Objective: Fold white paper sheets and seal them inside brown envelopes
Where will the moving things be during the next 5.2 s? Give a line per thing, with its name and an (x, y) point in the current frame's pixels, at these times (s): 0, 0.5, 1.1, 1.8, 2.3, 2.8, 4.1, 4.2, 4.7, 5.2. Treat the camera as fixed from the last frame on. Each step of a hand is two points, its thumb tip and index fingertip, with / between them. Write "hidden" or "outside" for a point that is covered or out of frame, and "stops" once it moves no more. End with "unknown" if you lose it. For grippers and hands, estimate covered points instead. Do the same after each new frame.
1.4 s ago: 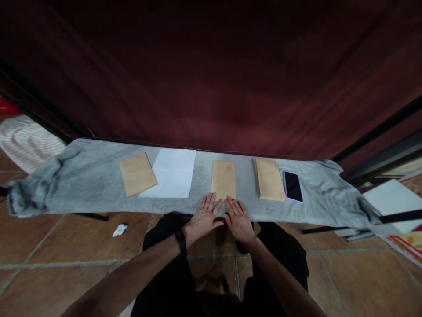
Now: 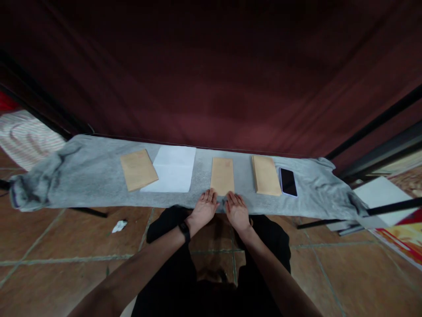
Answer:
brown envelope: (222, 176) (222, 175) (222, 173) (239, 174) (234, 179) (251, 170) (269, 174) stops
left hand: (217, 204)/(217, 195) (215, 194)/(214, 188) (218, 188)/(217, 184) (231, 193)/(225, 189) (230, 195)/(225, 188) (237, 193)/(234, 188) (227, 204)/(232, 197) stops
right hand: (227, 203)/(226, 195) (227, 203)/(225, 195) (226, 198)/(226, 191) (237, 191)/(234, 195) (240, 191)/(240, 196) (257, 189)/(256, 194) (272, 190)/(273, 193) (271, 190)/(272, 193) (270, 189)/(270, 193) (270, 185)/(270, 192)

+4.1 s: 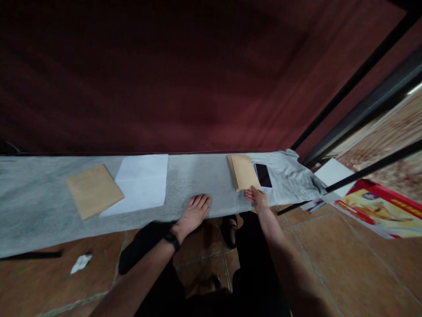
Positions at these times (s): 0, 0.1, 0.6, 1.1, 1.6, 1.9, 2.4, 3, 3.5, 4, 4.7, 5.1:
white paper sheet: (141, 183) (141, 183) (141, 183) (141, 183) (140, 184) (140, 184) (189, 179) (197, 179) stops
left hand: (207, 211)/(212, 202) (207, 211)/(212, 202) (207, 211)/(212, 202) (207, 211)/(211, 202) (171, 199)/(161, 191) (156, 206)/(158, 199) (203, 201)/(207, 195) (205, 201)/(202, 190) (195, 194)/(197, 182) (182, 194)/(177, 184) (189, 176)/(187, 167) (182, 173)/(178, 166)
right hand: (250, 187)/(251, 191) (249, 187)/(250, 191) (248, 186)/(248, 191) (248, 183)/(248, 190) (238, 184)/(238, 190) (231, 185)/(231, 191) (222, 188)/(219, 192) (220, 190)/(216, 185) (196, 191)/(197, 182) (213, 190)/(217, 180) (196, 175)/(199, 167) (207, 172)/(211, 166)

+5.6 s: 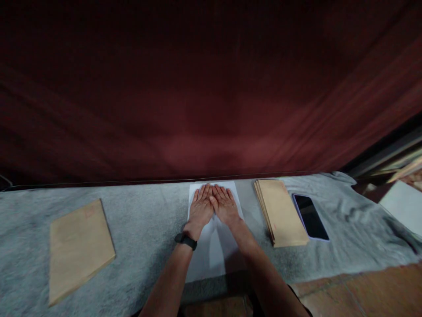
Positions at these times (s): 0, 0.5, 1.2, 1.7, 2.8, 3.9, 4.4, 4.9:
left hand: (211, 200)/(212, 188) (199, 199)/(196, 188) (223, 256)/(223, 231) (208, 275)/(208, 243) (190, 255)/(193, 250) (189, 217)/(186, 221) (191, 214)/(186, 216) (191, 213)/(186, 216)
right hand: (211, 198)/(212, 188) (222, 196)/(225, 186) (220, 238)/(216, 219) (235, 248)/(234, 225) (245, 239)/(240, 243) (236, 215)/(237, 220) (237, 216)/(241, 219) (236, 214)/(243, 216)

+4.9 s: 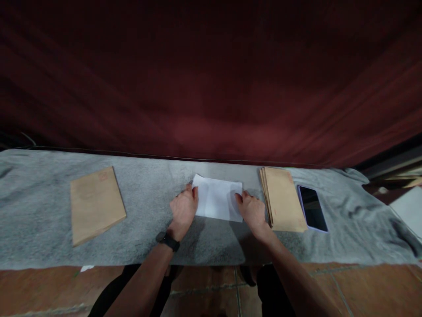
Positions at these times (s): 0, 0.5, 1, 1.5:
left hand: (195, 189)/(189, 192) (195, 189)/(190, 190) (216, 195)/(215, 183) (210, 194)/(204, 181)
right hand: (238, 196)/(244, 200) (218, 202)/(220, 187) (217, 206)/(217, 191) (223, 202)/(229, 188)

